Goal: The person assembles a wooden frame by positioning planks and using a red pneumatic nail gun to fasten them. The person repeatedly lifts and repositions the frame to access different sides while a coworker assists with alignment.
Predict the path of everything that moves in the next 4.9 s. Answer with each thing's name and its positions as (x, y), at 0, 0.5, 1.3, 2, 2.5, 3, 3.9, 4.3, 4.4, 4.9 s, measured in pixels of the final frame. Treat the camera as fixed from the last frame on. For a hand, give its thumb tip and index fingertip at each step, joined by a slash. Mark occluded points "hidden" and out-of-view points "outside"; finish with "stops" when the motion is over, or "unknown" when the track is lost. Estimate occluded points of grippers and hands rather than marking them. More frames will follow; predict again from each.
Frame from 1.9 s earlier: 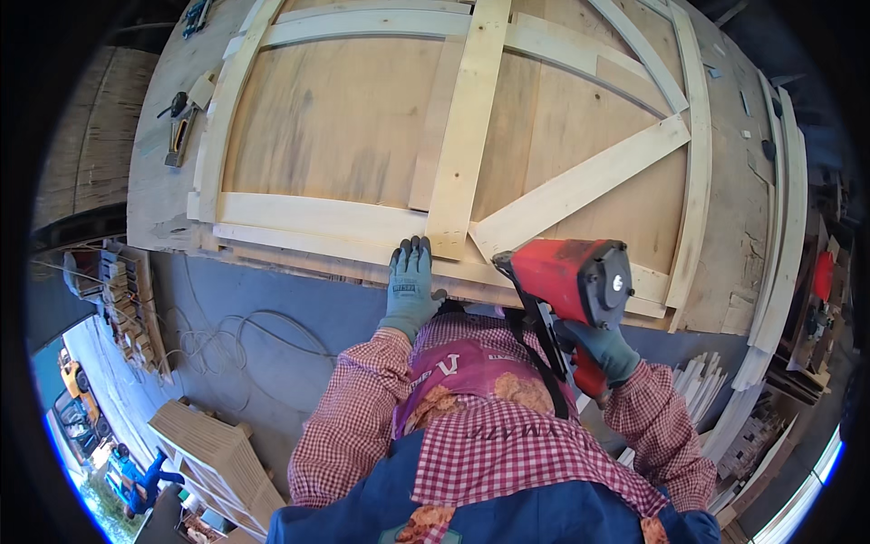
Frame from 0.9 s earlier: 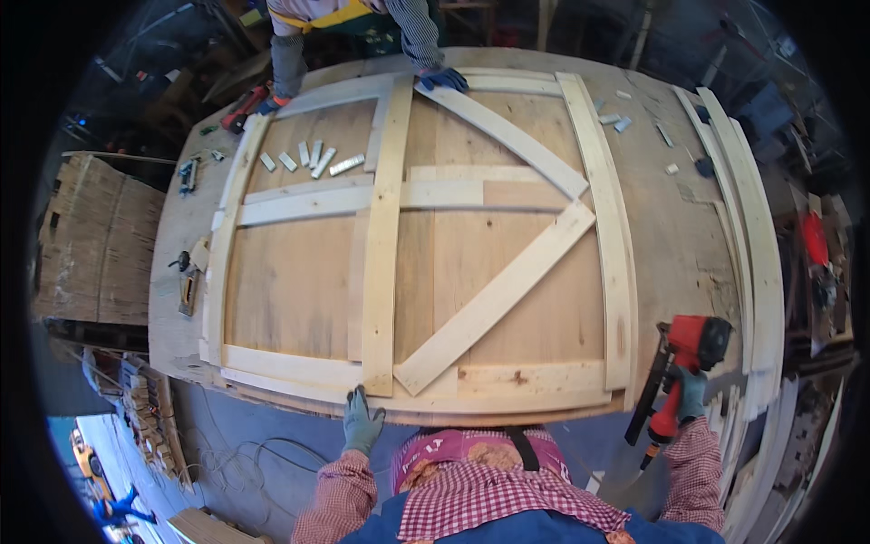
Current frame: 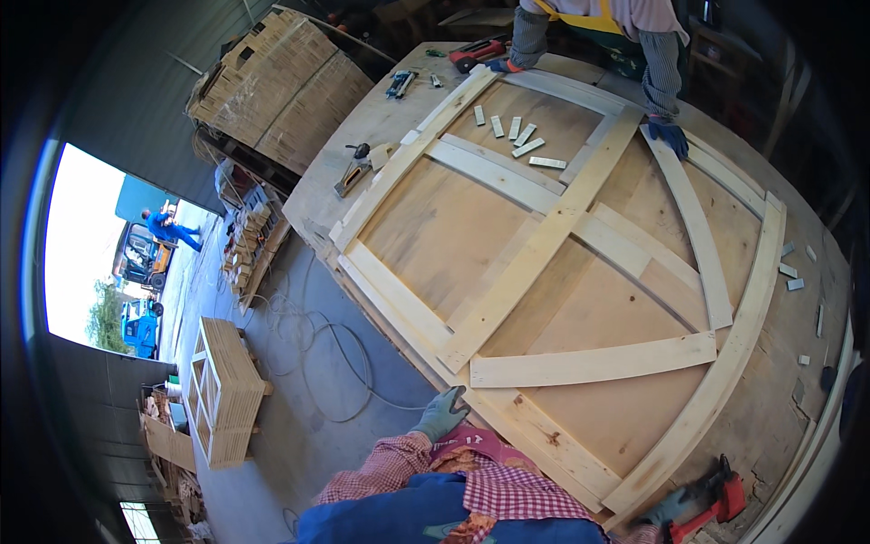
braced wooden frame: (560, 224) (575, 222) (572, 213) (579, 211) (587, 214) (556, 236) (397, 244) (257, 272) (240, 284) (193, 361)
left hand: (468, 407)/(462, 386) (415, 351)/(414, 340) (404, 325)/(420, 335) (386, 320)/(426, 328) (384, 333)/(422, 335) (371, 380)/(406, 375) (319, 469)/(334, 455) (288, 470)/(294, 456) (282, 469)/(286, 455) (261, 480)/(268, 465)
right hand: (683, 485)/(692, 481) (585, 386)/(568, 382) (581, 386)/(565, 387) (652, 245)/(665, 236) (643, 235)/(661, 250) (611, 255)/(637, 265) (453, 221)/(481, 215) (262, 263)/(270, 242) (234, 277)/(240, 256) (181, 349)/(185, 340)

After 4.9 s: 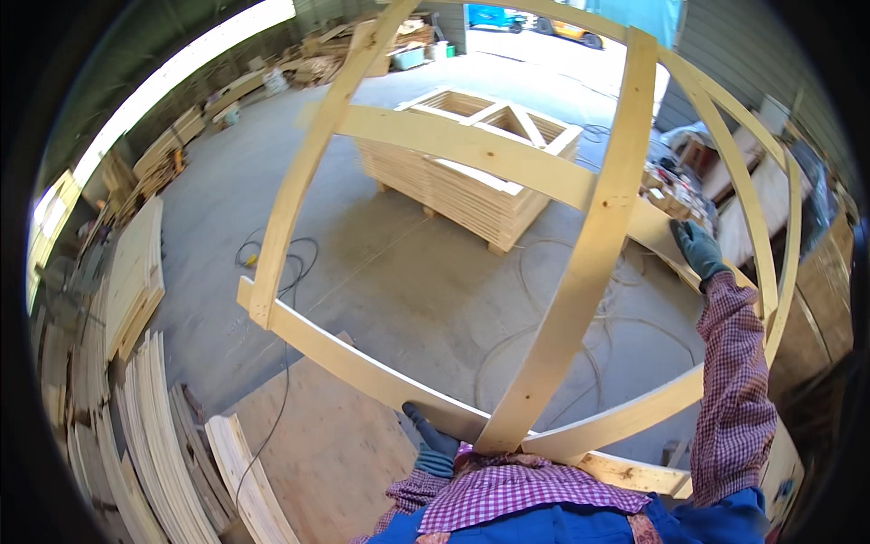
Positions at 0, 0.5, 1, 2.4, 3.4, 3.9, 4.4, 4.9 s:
braced wooden frame: (609, 201) (426, 151) (430, 114) (472, 139) (464, 146) (464, 142) (464, 133) (465, 119)
left hand: (399, 413)/(425, 396) (343, 325)/(370, 314) (337, 206)/(356, 210) (378, 134)/(390, 143) (382, 143)/(391, 156) (382, 150)/(376, 168) stops
right hand: (672, 225)/(678, 229) (478, 118)/(491, 125) (463, 85)/(474, 89) (488, 116)/(498, 123) (490, 122)/(497, 123) (477, 197)/(481, 209) (489, 198)/(484, 219) (490, 184)/(495, 196)

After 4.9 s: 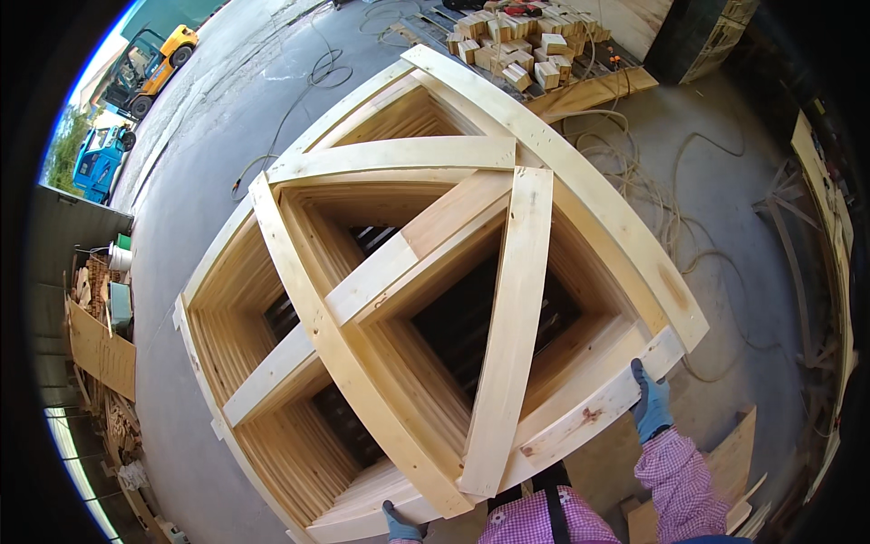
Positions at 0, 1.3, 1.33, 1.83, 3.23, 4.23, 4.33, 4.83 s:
braced wooden frame: (326, 324) (505, 322) stops
left hand: (382, 499)/(406, 495) (452, 496)/(447, 494) (464, 481)/(458, 483) (683, 477)/(667, 470) (815, 354)/(811, 352) (844, 330)/(851, 321) (844, 332)/(849, 322) (839, 354)/(843, 342)
right hand: (635, 363)/(642, 356) (609, 541)/(605, 536) outside/(615, 542) outside (801, 449)/(801, 451) (816, 440)/(813, 438) (827, 423)/(824, 423) (827, 421)/(823, 422)

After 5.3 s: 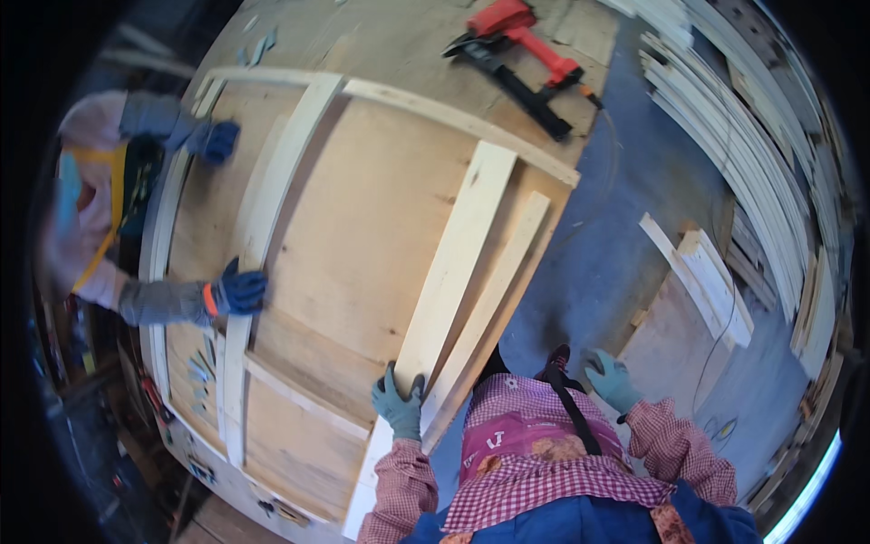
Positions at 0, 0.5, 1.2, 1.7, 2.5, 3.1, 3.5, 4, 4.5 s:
long pale wooden plank: (419, 354) (426, 339) (437, 337) (425, 330) (549, 249) stops
bundle of short wooden planks: (712, 286) (712, 286) (712, 286) (712, 286) (712, 286) (703, 295) (705, 304) (730, 346) (741, 420)
left hand: (421, 378)/(391, 363) (416, 382)/(395, 363) (380, 434)/(356, 453) (387, 427)/(360, 444) (693, 265)/(677, 248) (693, 265)/(684, 255) (695, 280)/(682, 264) (730, 295)/(717, 282) (736, 361)/(716, 384)
right hand: (586, 371)/(590, 349) (459, 265)/(448, 231) (470, 266)/(453, 233) (534, 285)/(526, 240) (705, 319)/(697, 320) (701, 270)/(687, 274) (703, 276)/(687, 273) (750, 338)/(738, 331) (790, 433)/(773, 448)

